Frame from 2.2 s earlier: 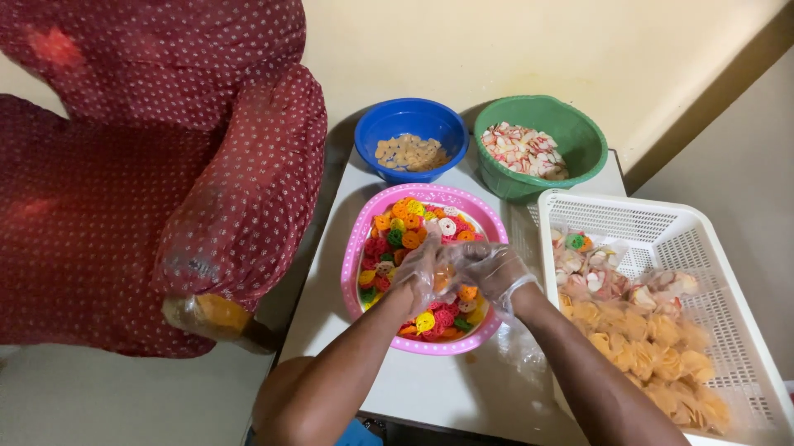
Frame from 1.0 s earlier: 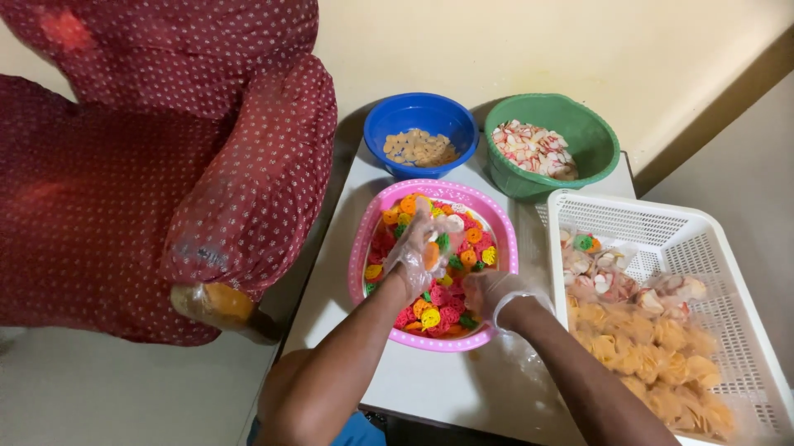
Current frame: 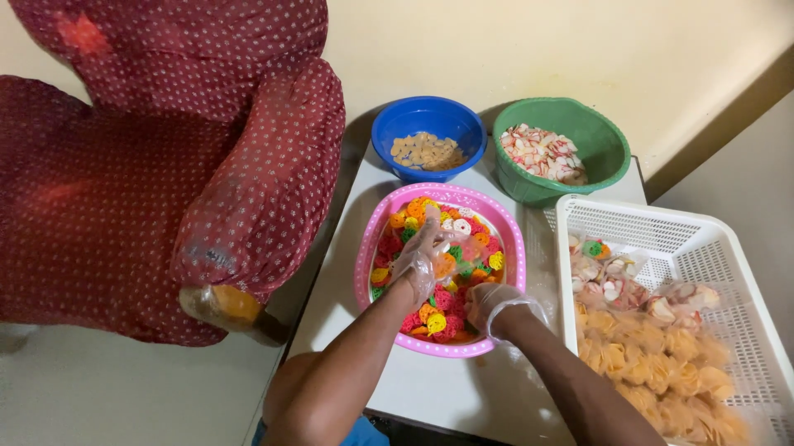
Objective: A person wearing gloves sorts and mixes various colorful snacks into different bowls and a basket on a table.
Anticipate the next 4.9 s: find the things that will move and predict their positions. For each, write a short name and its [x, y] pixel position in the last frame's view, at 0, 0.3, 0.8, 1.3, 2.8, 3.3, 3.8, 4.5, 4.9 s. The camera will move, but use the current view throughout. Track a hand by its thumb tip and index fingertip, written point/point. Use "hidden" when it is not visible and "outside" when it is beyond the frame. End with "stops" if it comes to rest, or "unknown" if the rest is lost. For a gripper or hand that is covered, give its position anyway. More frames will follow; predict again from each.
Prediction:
small clear plastic snack bag: [453, 258] [453, 256] [457, 261] [461, 272] [457, 264] [454, 262] [455, 263] [451, 260] [454, 256]
white wheel-shaped snack: hidden hidden [486, 239] hidden [452, 252] [445, 250] [446, 252] [441, 249] [441, 247]
left hand: [431, 217]/[442, 228] [433, 217]/[441, 228] [441, 212]/[466, 240] [455, 222]/[473, 250] [458, 225]/[461, 238] [435, 222]/[444, 240] [436, 221]/[453, 245] [429, 218]/[439, 244] [428, 212]/[443, 244]
right hand: [464, 311]/[471, 314] [475, 282]/[477, 280] [498, 247]/[491, 240] [508, 245]/[516, 243] [514, 223]/[505, 213] [446, 310]/[449, 286] [434, 318]/[435, 311] [443, 306]/[448, 300] [493, 239]/[492, 229]

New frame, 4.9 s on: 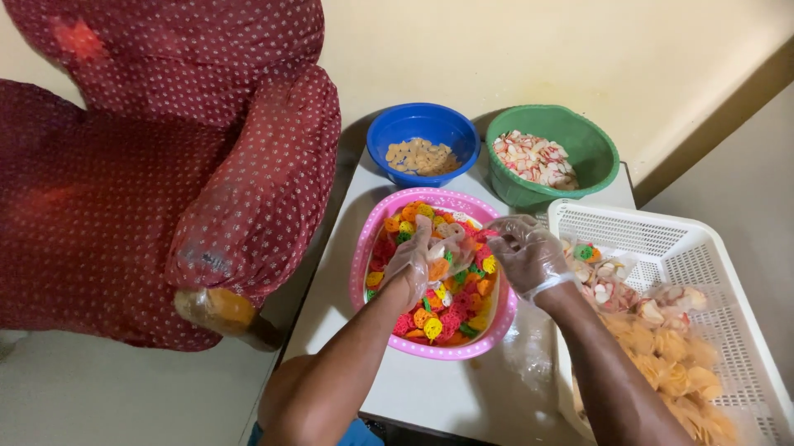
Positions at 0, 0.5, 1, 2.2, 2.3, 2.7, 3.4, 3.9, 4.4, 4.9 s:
small clear plastic snack bag: [448, 260] [448, 272] [448, 272] [443, 260] [445, 261] [446, 263] [444, 262] [453, 271] [456, 279] [457, 269]
yellow wheel-shaped snack: [432, 328] [432, 328] [432, 328] [432, 328] [432, 328] [439, 312] [452, 284] [471, 264] [464, 273] [465, 266]
red wheel-shaped snack: [485, 235] [455, 258] [451, 260] [439, 247] [440, 248] [440, 251] [438, 251] [448, 261] hidden hidden
left hand: [423, 217]/[438, 248] [442, 226]/[457, 254] [443, 228]/[461, 256] [430, 217]/[446, 237] [429, 217]/[447, 239] [434, 221]/[444, 237] [426, 222]/[440, 242] [446, 229]/[459, 249] [466, 235]/[473, 255] [450, 231]/[458, 253]
right hand: [486, 243]/[485, 234] [467, 269]/[458, 259] [463, 253]/[464, 270] [452, 313]/[449, 312] [435, 322]/[434, 318] [425, 335]/[425, 320] [456, 291]/[451, 280] [475, 266]/[467, 256] [478, 274]/[461, 264] [475, 252]/[470, 236]

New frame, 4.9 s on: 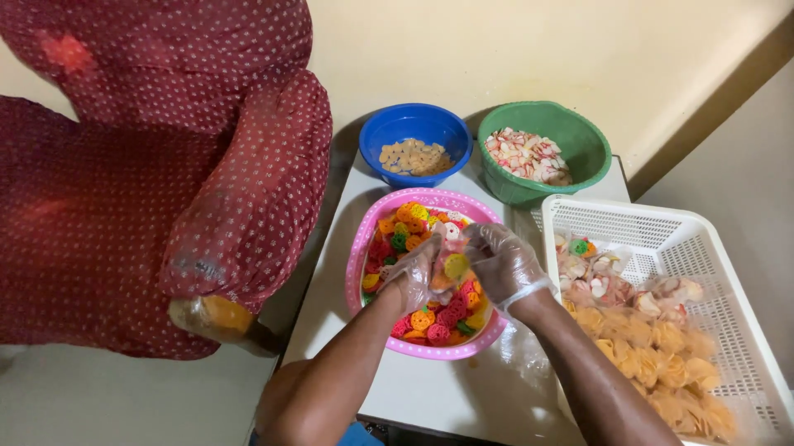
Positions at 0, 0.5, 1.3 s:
small clear plastic snack bag: [449, 268] [449, 261] [582, 253]
yellow wheel-shaped snack: [455, 265] [451, 254] [585, 258]
left hand: [440, 231]/[450, 252] [449, 225]/[455, 240] [581, 237]/[582, 248]
right hand: [466, 250]/[460, 234] [473, 268]/[475, 225] [563, 265]/[567, 238]

